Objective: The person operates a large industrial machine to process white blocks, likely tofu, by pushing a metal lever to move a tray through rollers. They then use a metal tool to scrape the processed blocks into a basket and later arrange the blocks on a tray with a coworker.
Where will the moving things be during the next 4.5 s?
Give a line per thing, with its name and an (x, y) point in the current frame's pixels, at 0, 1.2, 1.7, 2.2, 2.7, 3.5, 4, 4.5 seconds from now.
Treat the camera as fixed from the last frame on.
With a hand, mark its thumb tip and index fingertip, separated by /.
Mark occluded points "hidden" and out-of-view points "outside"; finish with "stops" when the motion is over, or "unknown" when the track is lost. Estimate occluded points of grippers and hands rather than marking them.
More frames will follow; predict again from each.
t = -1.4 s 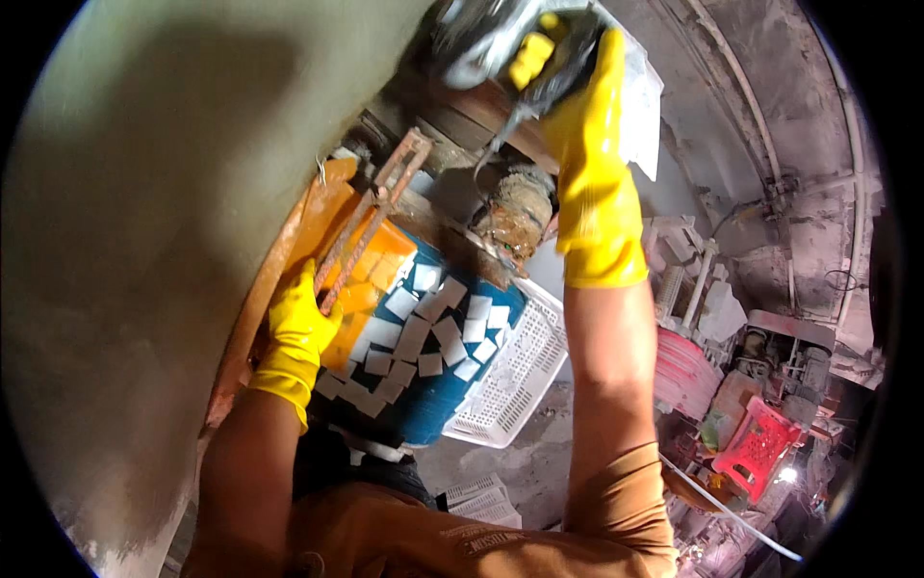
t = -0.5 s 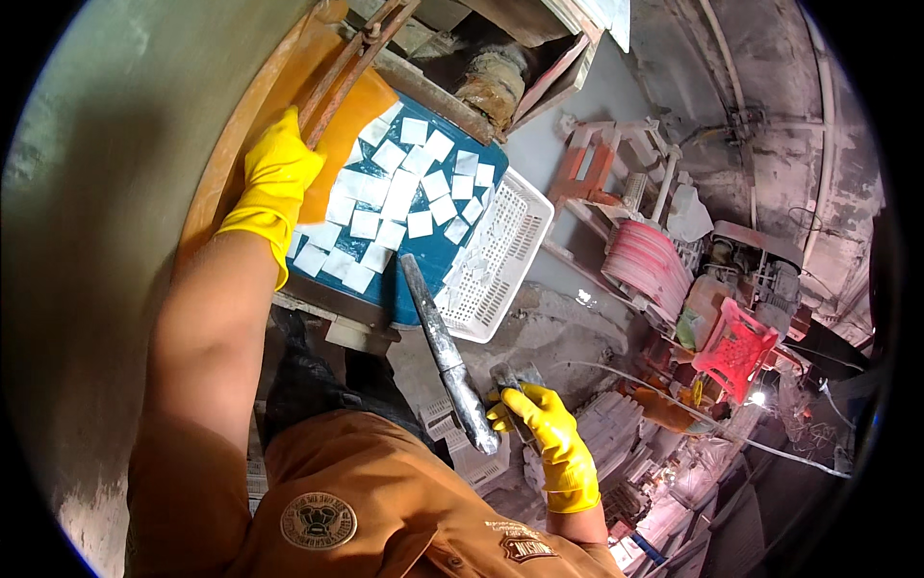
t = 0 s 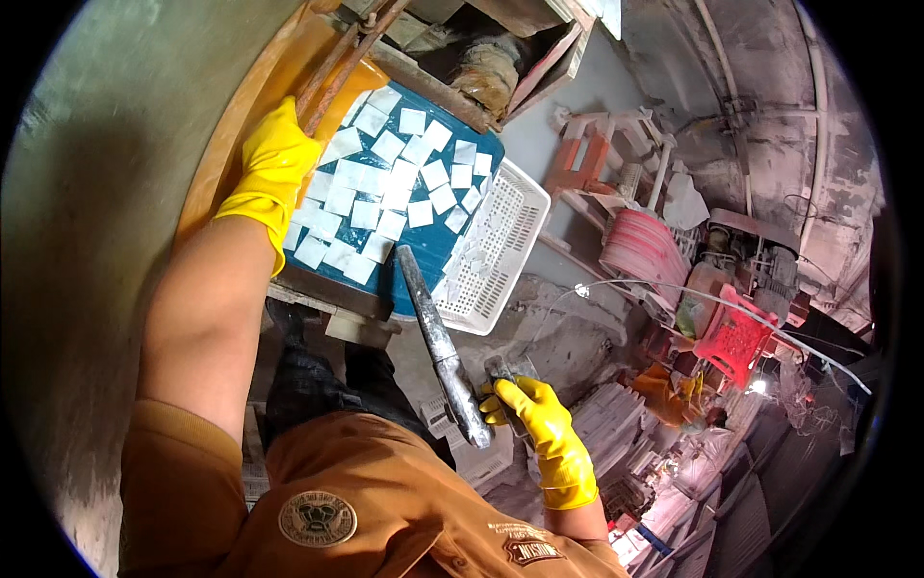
tape-wrapped clamp work lamp: (456, 381) (459, 385) (453, 378) (449, 377) (448, 376) (449, 389) (437, 420) (412, 448)
right hand: (502, 383)/(489, 392) (503, 387)/(491, 395) (497, 378)/(488, 384) (494, 377)/(485, 384) (496, 377)/(485, 385) (497, 392)/(485, 400) (480, 430)/(470, 434) (453, 458)/(441, 464)

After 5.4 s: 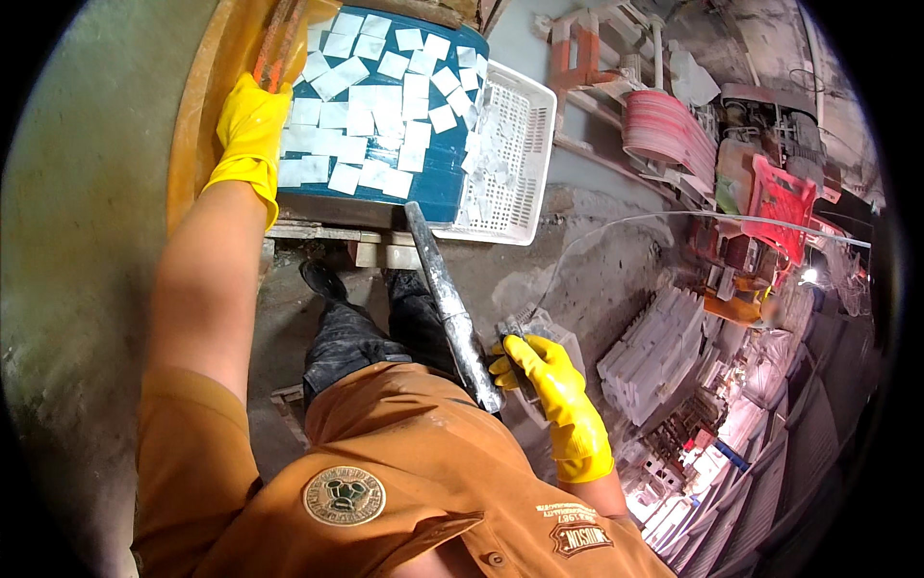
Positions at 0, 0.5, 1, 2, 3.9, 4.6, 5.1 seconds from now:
tape-wrapped clamp work lamp: (463, 342) (464, 353) (462, 354) (452, 352) (428, 352) (422, 343) (423, 339)
right hand: (510, 341)/(498, 353) (506, 353)/(495, 363) (503, 359)/(493, 367) (494, 360)/(487, 362) (467, 361)/(468, 366) (462, 346)/(463, 354) (466, 341)/(469, 348)

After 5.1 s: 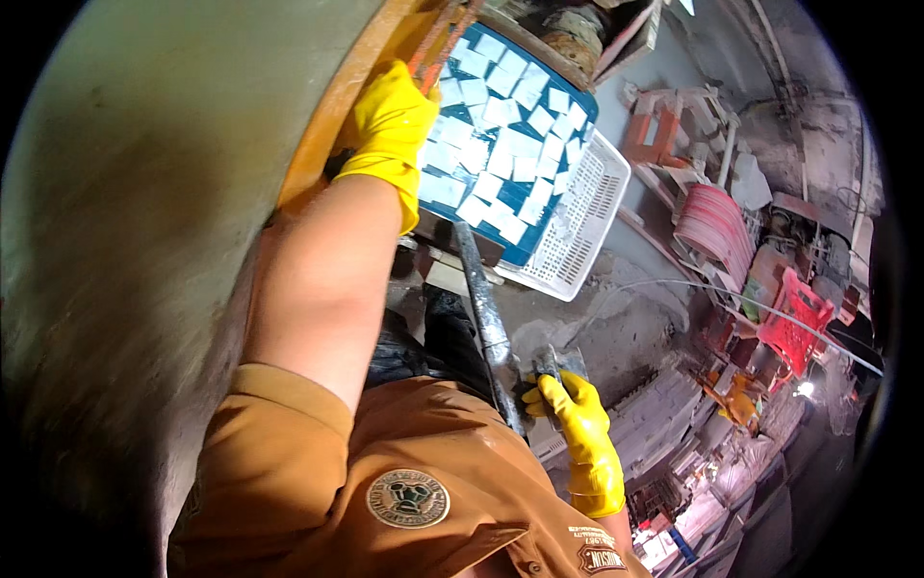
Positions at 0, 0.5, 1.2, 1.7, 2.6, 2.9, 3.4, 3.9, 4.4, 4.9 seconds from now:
tape-wrapped clamp work lamp: (501, 367) (504, 364) (513, 339) (525, 301) (510, 314) (509, 346) (512, 331) (574, 269) outside hidden
left hand: (438, 86)/(401, 70) (441, 87)/(403, 69) (433, 90)/(393, 68) (427, 89)/(388, 68) (387, 91)/(355, 70) (373, 82)/(345, 64) (369, 78)/(339, 60) (368, 94)/(336, 72) (388, 99)/(348, 73) (388, 98)/(351, 67)
right hand: (544, 378)/(535, 384) (547, 382)/(540, 386) (559, 351)/(550, 361) (579, 308)/(568, 322) (563, 332)/(551, 343) (554, 363)/(536, 372) (556, 331)/(534, 350) (616, 262)/(592, 284) outside outside

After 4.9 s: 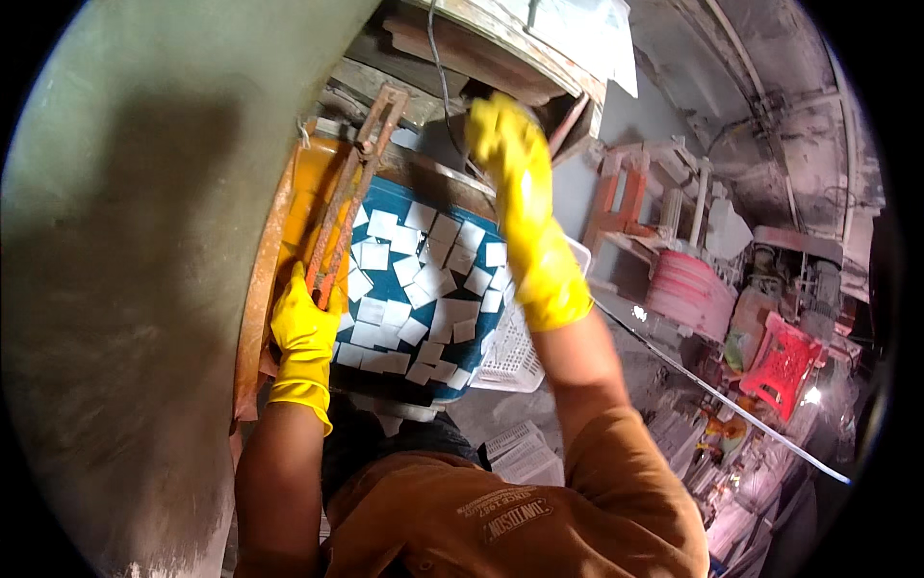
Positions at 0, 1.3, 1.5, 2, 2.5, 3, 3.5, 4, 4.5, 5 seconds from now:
left hand: (334, 289)/(299, 262) (322, 273)/(293, 256) (328, 278)/(292, 250) (352, 314)/(308, 282) (321, 490)/(316, 490) (329, 506)/(331, 506) (203, 499)/(202, 495) (110, 462)/(111, 458) (76, 425)/(80, 423) (35, 376)/(37, 374)
right hand: (506, 127)/(499, 108) (456, 369)/(471, 373) (458, 371)/(471, 374) (464, 359)/(475, 358) (464, 336)/(473, 326) (359, 423)/(363, 408) (98, 405)/(76, 387) (53, 322)/(38, 292) (22, 290)/(20, 275) (12, 265)/(10, 260)

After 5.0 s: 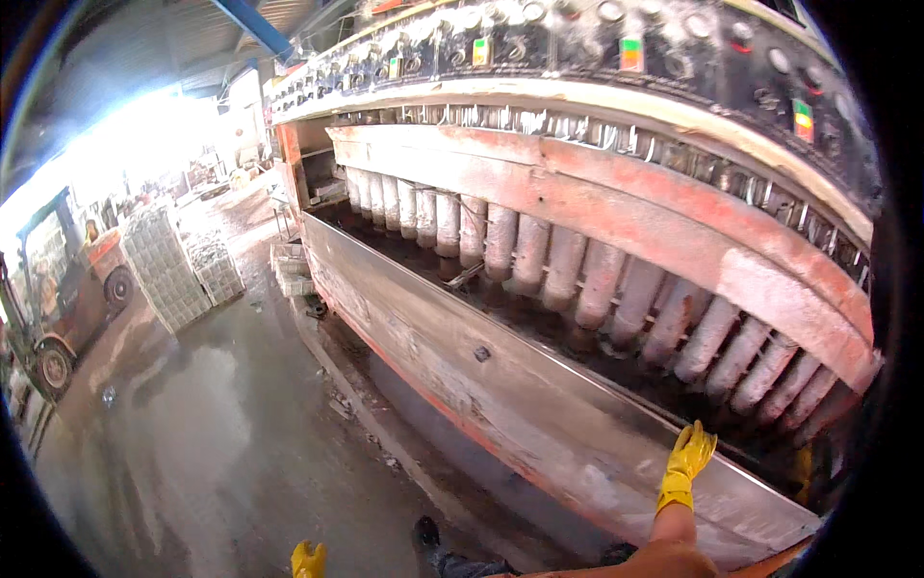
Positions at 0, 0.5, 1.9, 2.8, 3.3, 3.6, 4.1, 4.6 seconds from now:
left hand: (330, 541)/(316, 534) (287, 462)/(279, 466) (284, 253)/(286, 246) (370, 263)/(379, 256) (355, 267)/(370, 262) (357, 256)/(368, 248) (348, 251)/(359, 244) (353, 251)/(357, 246)
right hand: (687, 429)/(697, 422) (450, 319)/(460, 295) (335, 252)/(347, 257) (325, 258)/(343, 252) (326, 260)/(343, 257) (327, 259)/(343, 253) (329, 249)/(346, 244) (328, 249)/(348, 250)

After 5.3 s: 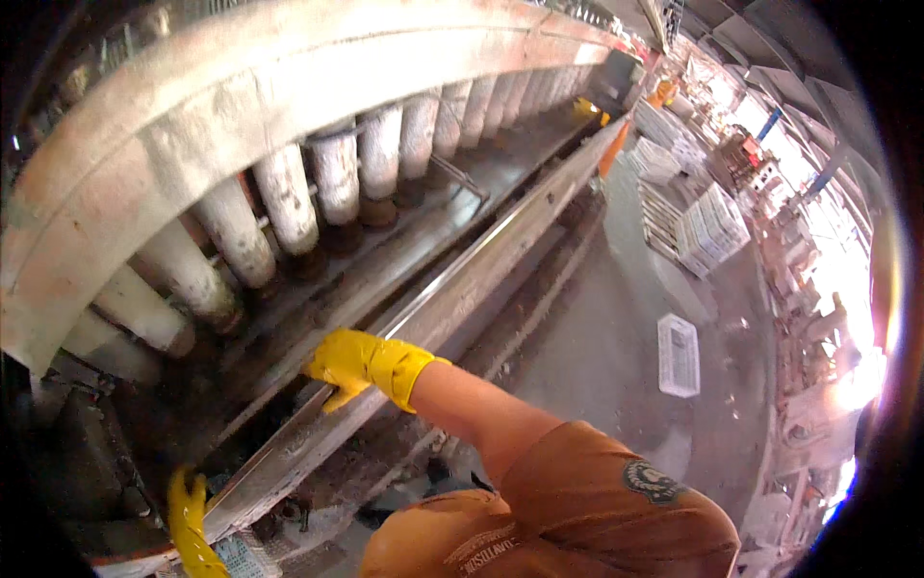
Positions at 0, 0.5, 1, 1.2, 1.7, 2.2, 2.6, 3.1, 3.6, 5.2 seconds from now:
left hand: (193, 475)/(185, 468) (169, 470)/(157, 478) (176, 479)/(165, 490) (184, 491)/(172, 503) (196, 503)/(182, 511) (203, 512)/(189, 520) (217, 520)/(200, 528) (221, 526)/(205, 534) (223, 528)/(207, 536) (198, 498)/(189, 509)
right hand: (329, 408)/(313, 373) (367, 291)/(378, 280) (428, 237)/(444, 228) (430, 250)/(448, 246) (444, 268)/(460, 264) (450, 281)/(464, 278) (466, 296)/(479, 295) (470, 304)/(483, 302) (471, 310)/(485, 305) (445, 260)/(458, 254)

